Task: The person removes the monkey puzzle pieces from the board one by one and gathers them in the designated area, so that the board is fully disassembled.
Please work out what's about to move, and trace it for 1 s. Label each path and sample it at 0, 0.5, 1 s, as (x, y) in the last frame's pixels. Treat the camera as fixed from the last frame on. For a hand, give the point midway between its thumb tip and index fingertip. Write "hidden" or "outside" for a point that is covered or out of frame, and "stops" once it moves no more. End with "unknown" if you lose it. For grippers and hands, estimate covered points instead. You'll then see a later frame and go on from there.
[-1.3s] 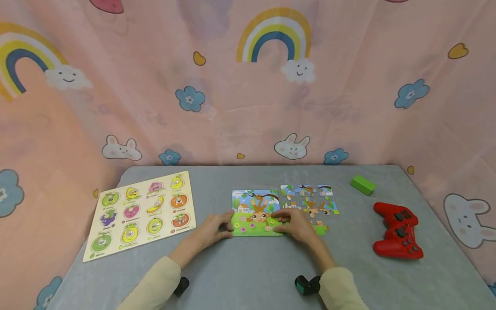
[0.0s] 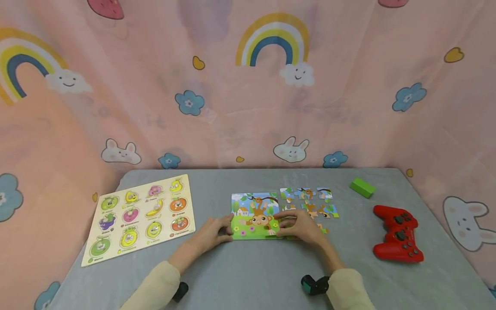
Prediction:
green monkey puzzle corner piece: (272, 226) (313, 225) (338, 228)
right hand: (282, 224) (325, 222) (350, 225)

